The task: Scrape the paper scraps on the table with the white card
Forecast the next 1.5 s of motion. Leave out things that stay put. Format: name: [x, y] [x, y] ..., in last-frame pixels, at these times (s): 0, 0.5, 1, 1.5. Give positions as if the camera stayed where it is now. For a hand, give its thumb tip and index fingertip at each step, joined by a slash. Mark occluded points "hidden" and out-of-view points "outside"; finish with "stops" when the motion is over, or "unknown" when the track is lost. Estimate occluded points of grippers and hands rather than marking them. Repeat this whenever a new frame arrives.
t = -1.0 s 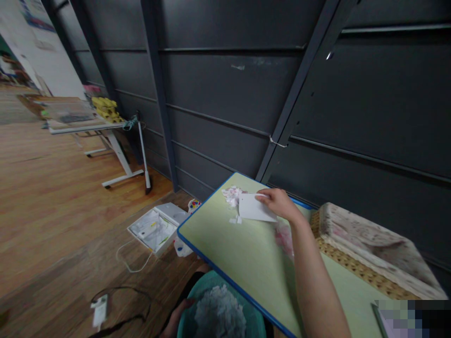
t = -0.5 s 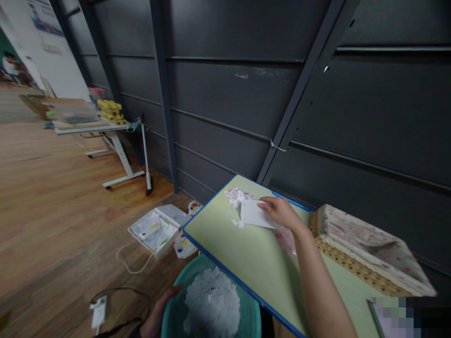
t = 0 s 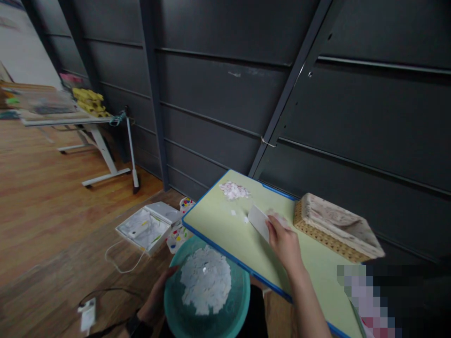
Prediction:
white card: [259, 223] [242, 232] [238, 223] [234, 218]
right hand: [268, 224]/[266, 218] [256, 239]/[252, 230] [251, 234]/[246, 225] [247, 231]/[241, 221]

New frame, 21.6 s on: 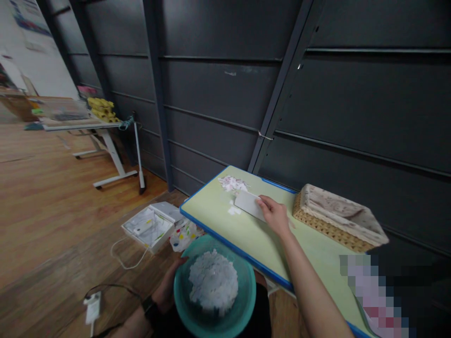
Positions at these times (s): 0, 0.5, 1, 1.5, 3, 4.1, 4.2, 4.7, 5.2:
white card: [249, 205] [256, 210] [256, 209] [248, 220] [254, 209] [251, 213] [253, 210] [253, 215] [249, 213]
teal plastic basin of shredded paper: [214, 286] [214, 283] [215, 286] [214, 274] [217, 272] [218, 276] stops
small clump of white paper scraps: [234, 210] [234, 210] [234, 210] [234, 210] [234, 210] [232, 219] [231, 218] [230, 223] [228, 225]
left hand: [192, 257]/[199, 257] [189, 252]/[196, 254] [190, 251]/[193, 256] [188, 249]/[190, 251] [190, 250]/[198, 250] [190, 251]/[195, 253] stops
right hand: [259, 202]/[256, 199] [265, 200]/[261, 201] [264, 201]/[261, 202] [254, 210]/[251, 213] [262, 201]/[259, 201] [260, 203]/[257, 203] [261, 201]/[258, 201] [259, 204]/[257, 206] [257, 203]/[254, 204]

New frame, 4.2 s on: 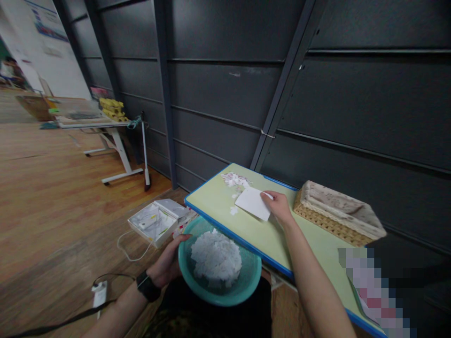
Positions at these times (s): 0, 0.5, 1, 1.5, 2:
white card: [254, 204] [254, 208] [250, 206] [250, 208] [250, 213]
small clump of white paper scraps: [233, 211] [232, 215] [230, 217] [230, 217] [227, 223]
right hand: [262, 195]/[259, 195] [260, 198]/[258, 200] [258, 196]/[255, 199] [257, 198]/[254, 200] [254, 202]/[252, 204]

